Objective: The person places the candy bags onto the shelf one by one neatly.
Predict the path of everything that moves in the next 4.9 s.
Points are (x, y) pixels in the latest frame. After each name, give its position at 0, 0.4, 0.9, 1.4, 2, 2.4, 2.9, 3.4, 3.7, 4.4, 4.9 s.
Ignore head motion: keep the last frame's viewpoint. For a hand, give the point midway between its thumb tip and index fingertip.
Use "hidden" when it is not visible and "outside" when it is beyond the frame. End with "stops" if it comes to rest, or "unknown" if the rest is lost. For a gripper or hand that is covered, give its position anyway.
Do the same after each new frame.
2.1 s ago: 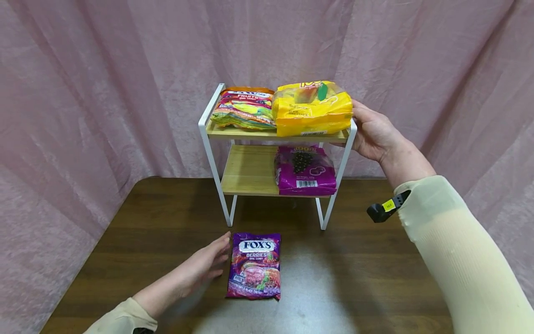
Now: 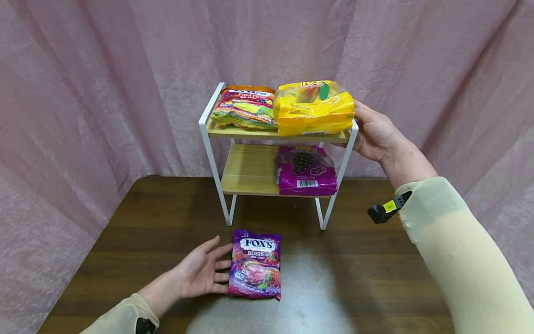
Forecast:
purple Fox's Berries candy bag: (255, 264) (256, 263) (256, 262) (255, 262) (255, 261) (255, 262) (254, 261) (252, 260) (250, 258) (246, 254) (243, 249)
left hand: (225, 240) (229, 238) (234, 242) (236, 250) (235, 253) (235, 253) (233, 253) (231, 252) (229, 251) (224, 248) (220, 243)

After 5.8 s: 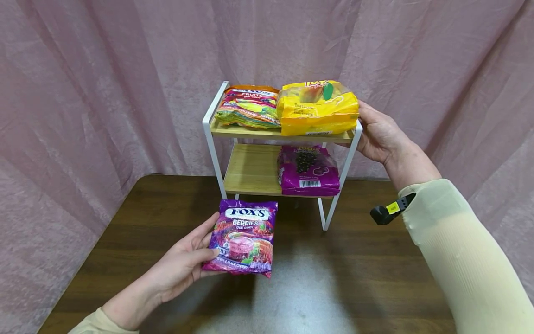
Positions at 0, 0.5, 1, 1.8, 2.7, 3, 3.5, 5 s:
purple Fox's Berries candy bag: (243, 237) (245, 228) (247, 217) hidden (249, 204) (249, 204) (251, 203) (248, 200)
left hand: (218, 230) (218, 221) (221, 211) unknown

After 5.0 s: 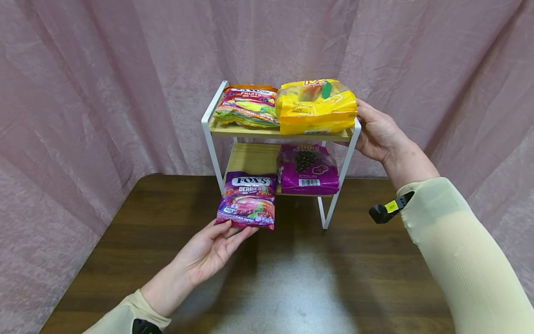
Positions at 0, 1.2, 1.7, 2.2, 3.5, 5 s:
purple Fox's Berries candy bag: (248, 199) (249, 189) (249, 189) (249, 186) (249, 182) (253, 169)
left hand: (232, 213) (233, 202) (229, 201) (228, 196) (221, 200) (225, 187)

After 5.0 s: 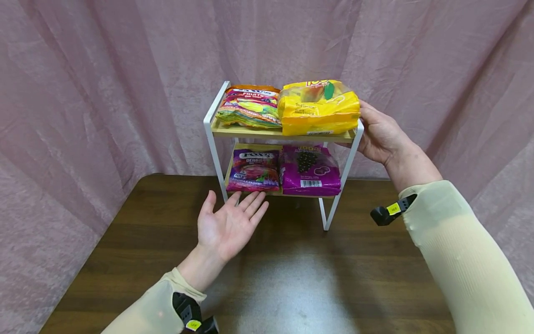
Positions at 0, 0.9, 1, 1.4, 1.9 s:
left hand: (226, 187) (226, 187) (226, 189) (217, 195) unknown

